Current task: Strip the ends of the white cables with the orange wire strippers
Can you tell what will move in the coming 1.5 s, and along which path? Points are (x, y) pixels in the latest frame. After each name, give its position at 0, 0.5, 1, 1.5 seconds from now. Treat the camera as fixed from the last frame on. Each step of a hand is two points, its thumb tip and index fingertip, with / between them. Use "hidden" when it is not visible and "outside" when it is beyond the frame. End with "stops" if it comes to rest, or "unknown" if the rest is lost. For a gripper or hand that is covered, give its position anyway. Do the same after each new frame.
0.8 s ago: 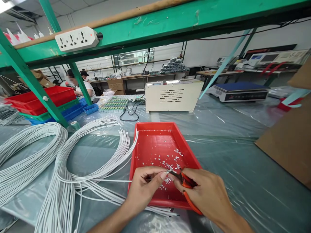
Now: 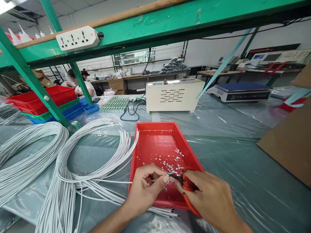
orange wire strippers: (187, 186) (186, 190) (186, 195) (192, 195)
white cable: (131, 183) (130, 176) (131, 171) (133, 175)
left hand: (169, 177)/(170, 182) (164, 180)/(170, 180) (160, 179)/(169, 173) (169, 181)/(176, 180)
right hand: (176, 177)/(191, 189) (173, 181)/(191, 195) (168, 186)/(189, 198) (173, 183)/(171, 178)

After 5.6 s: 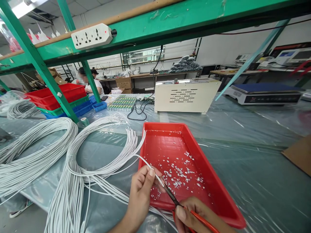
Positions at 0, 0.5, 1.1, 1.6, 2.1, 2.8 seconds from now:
orange wire strippers: hidden (182, 211) (192, 207) (193, 206) (191, 205) (192, 180)
white cable: (145, 162) (146, 161) (146, 165) (148, 175) (150, 168) (150, 165)
left hand: (156, 167)/(162, 177) (157, 168)/(163, 178) (161, 171)/(163, 181) (169, 182)/(170, 189) (168, 178)/(171, 191) (163, 173)/(171, 174)

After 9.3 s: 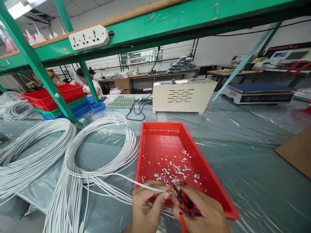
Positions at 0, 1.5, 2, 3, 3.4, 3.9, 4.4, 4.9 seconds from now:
orange wire strippers: (183, 205) (192, 204) (194, 197) (188, 195) (188, 198) (184, 203) (185, 195) (183, 198)
white cable: (143, 186) (149, 171) (149, 171) (150, 168) (148, 169) stops
left hand: (166, 193)/(174, 194) (166, 178)/(163, 190) (167, 178)/(163, 190) (163, 178)/(161, 189) (164, 179)/(162, 190) (160, 176)/(161, 190) (162, 178)/(158, 188) (162, 178)/(158, 189)
right hand: (178, 200)/(174, 194) (181, 196)/(176, 197) (175, 196)/(177, 198) (169, 192)/(174, 201) (166, 197)/(174, 200) (183, 197)/(174, 197) (181, 187)/(184, 194) (174, 189)/(184, 200)

